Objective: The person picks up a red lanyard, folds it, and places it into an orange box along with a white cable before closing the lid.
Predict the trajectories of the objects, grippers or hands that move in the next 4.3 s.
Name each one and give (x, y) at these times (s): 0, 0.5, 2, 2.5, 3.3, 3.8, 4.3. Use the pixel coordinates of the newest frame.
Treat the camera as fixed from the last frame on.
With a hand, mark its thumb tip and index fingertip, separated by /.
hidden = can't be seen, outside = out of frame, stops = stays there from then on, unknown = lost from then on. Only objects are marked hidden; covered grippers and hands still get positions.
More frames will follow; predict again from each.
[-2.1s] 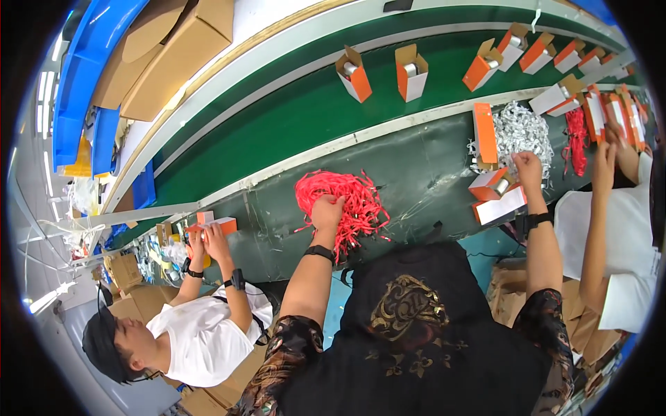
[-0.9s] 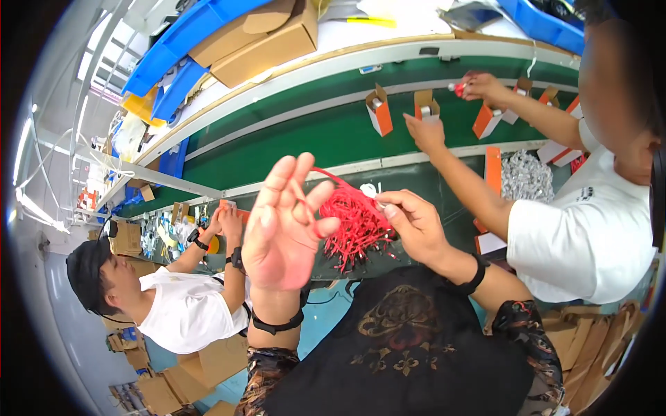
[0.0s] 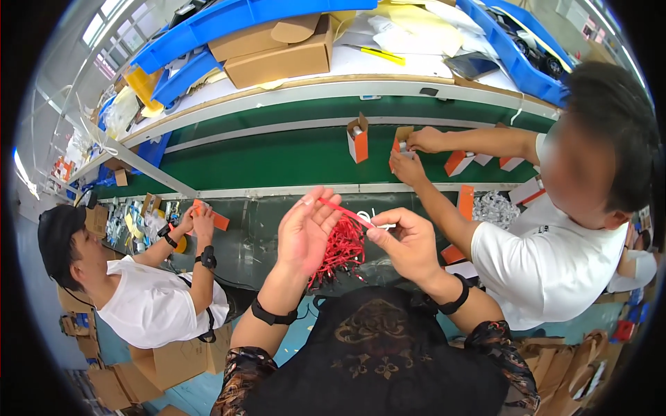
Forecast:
red lanyard: (346, 212) (359, 213) (368, 240) (395, 234) (380, 257) (387, 236) (383, 223)
coiled white cable: (369, 218) (354, 200) (382, 242) (397, 210) (384, 260) (386, 238) (387, 215)
left hand: (309, 199)/(325, 189) (397, 250)/(398, 235) (367, 239)/(360, 236) (386, 242)/(399, 248) (378, 247)/(379, 242) (382, 237)/(384, 232) (374, 222)/(381, 223)
right hand: (371, 234)/(373, 223) (368, 208)/(370, 197) (375, 251)/(376, 241) (400, 223)/(404, 213) (389, 262)/(385, 256) (394, 246)/(392, 239) (397, 231)/(396, 226)

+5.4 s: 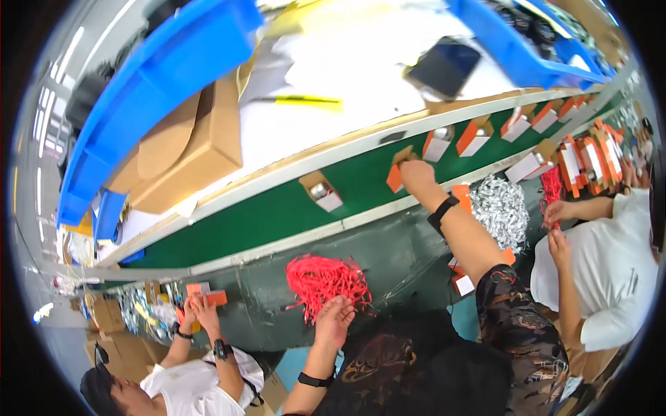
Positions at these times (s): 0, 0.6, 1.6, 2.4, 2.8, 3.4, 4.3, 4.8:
red lanyard: hidden (305, 302) (284, 350) (369, 340) (427, 322) (432, 325) (358, 330) (373, 326)
left hand: (337, 299)/(342, 297) (324, 298)/(321, 302) (266, 359)/(272, 355) (328, 359)/(331, 351) (399, 331)/(401, 313) (408, 335)/(407, 334) (364, 331)/(358, 328) (379, 325)/(378, 321)
right hand: (406, 171)/(405, 170) (399, 180)/(394, 168) (408, 311)/(408, 296) (422, 348)/(410, 356) (436, 335)/(428, 341) (452, 326)/(452, 314) (438, 163)/(439, 155) (468, 301)/(464, 294)

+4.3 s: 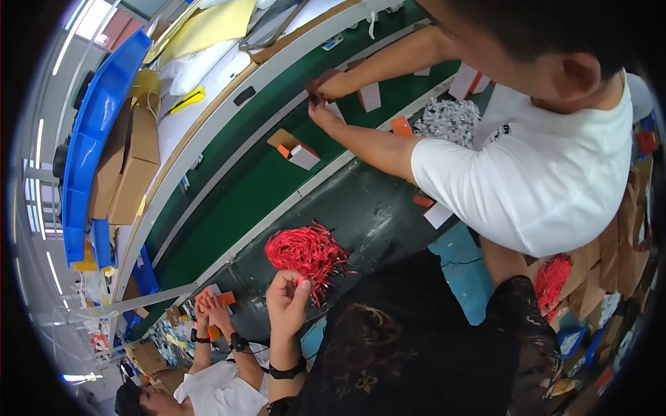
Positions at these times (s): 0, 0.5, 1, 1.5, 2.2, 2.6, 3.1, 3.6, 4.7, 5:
red lanyard: (301, 281) (308, 273) (276, 278) (325, 264) (337, 245) (322, 266) (332, 274) (334, 264) (317, 215) (319, 108)
coiled white cable: hidden (423, 227) (320, 241) (327, 271) (322, 212) (342, 290) (339, 276) hidden hidden hidden
left hand: (306, 281)/(302, 280) (315, 271)/(311, 267) (291, 270)/(288, 264) (316, 250)/(318, 246) (332, 274)/(339, 267) (293, 253)/(294, 245) (319, 263)/(321, 260) (330, 257)/(324, 260) (317, 241)/(327, 232) (307, 254)/(315, 248)
right hand: (351, 106)/(352, 99) (431, 231)/(426, 225) (328, 245)/(318, 241) (329, 270)/(312, 261) (349, 221)/(334, 213) (351, 279)/(348, 279) (349, 271)/(340, 268) (343, 260)/(342, 256) (335, 214)/(326, 210) (326, 104)/(322, 104)

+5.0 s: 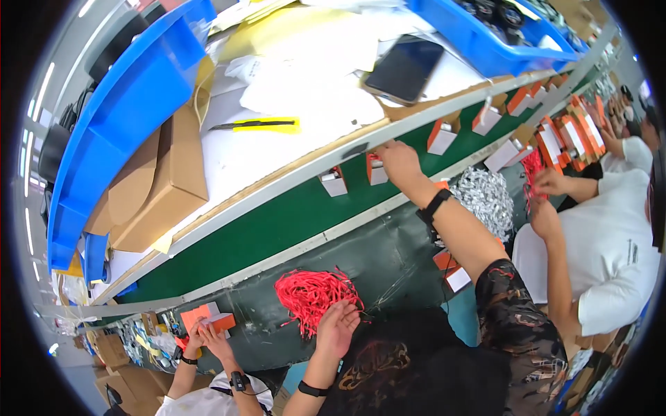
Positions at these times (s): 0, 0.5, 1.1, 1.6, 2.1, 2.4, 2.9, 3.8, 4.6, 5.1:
red lanyard: hidden hidden (299, 320) (289, 329) (255, 396) (227, 391) (305, 395) (423, 312) (384, 313) (386, 318)
left hand: (338, 308)/(346, 303) (308, 323)/(312, 319) (322, 324)/(316, 316) (290, 329)/(290, 326) (245, 403)/(242, 398) outside (269, 388)/(266, 385) (421, 328)/(418, 319) (332, 328)/(331, 317) (409, 350)/(423, 283)
right hand: (384, 158)/(379, 156) (387, 175)/(380, 166) (396, 302)/(392, 291) (401, 339)/(397, 328) (356, 349)/(341, 334) (301, 343)/(302, 338) (361, 368)/(358, 374) (416, 331)/(401, 308) (417, 312)/(412, 316) (422, 347)/(433, 333)

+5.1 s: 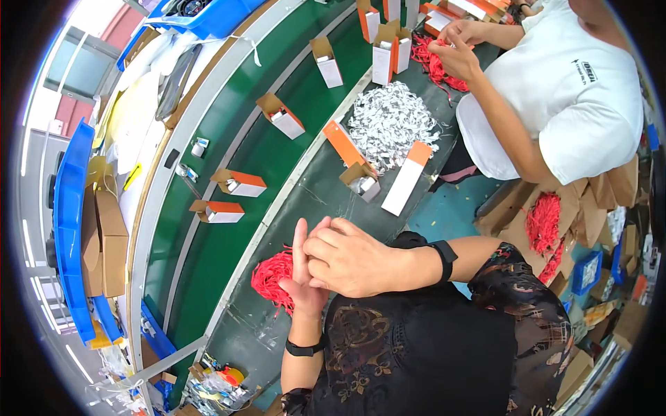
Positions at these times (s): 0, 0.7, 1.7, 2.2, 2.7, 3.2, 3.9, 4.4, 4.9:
red lanyard: (297, 268) (323, 272) (319, 255) (331, 270) (299, 284) (303, 269) (354, 210) (360, 186) (360, 181)
coiled white cable: hidden (376, 146) (307, 252) (329, 280) (289, 283) (295, 272) (346, 207) hidden hidden
left hand: (276, 290)/(302, 223) (318, 277)/(328, 282) (312, 260)/(326, 259) (326, 283)/(335, 286) (299, 295)/(299, 291) (311, 283)/(307, 275) (362, 278)/(342, 263) (335, 293)/(327, 284) (315, 292)/(312, 287)
right hand: (318, 285)/(325, 267) (373, 153)/(372, 148) (326, 251)/(314, 245) (329, 277)/(328, 279) (300, 281)/(297, 282) (310, 271)/(305, 266) (360, 213)/(356, 208) (374, 187)/(364, 177) (378, 190)/(376, 157)

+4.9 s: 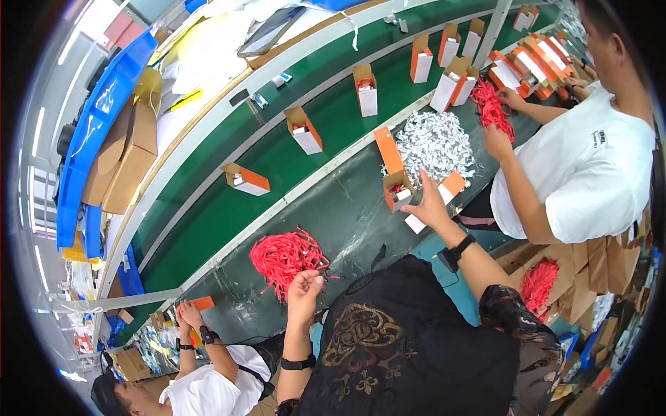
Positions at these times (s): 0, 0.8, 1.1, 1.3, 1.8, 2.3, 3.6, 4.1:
orange and white box: (399, 192) (324, 265) (315, 286) (310, 291) (315, 293) (309, 297) (303, 281) (227, 299)
left hand: (320, 278)/(318, 273) (276, 242)/(314, 217) (300, 244)/(319, 229) (310, 249)/(324, 230) (329, 248)/(337, 224) (370, 272)/(328, 220) (358, 276)/(339, 244) (253, 303)/(240, 307)
right hand: (408, 204)/(417, 174) (324, 261)/(329, 210) (325, 267)/(316, 229) (332, 268)/(324, 201) (341, 263)/(347, 233) (352, 247)/(336, 233) (346, 221)/(335, 200) (403, 238)/(401, 227)

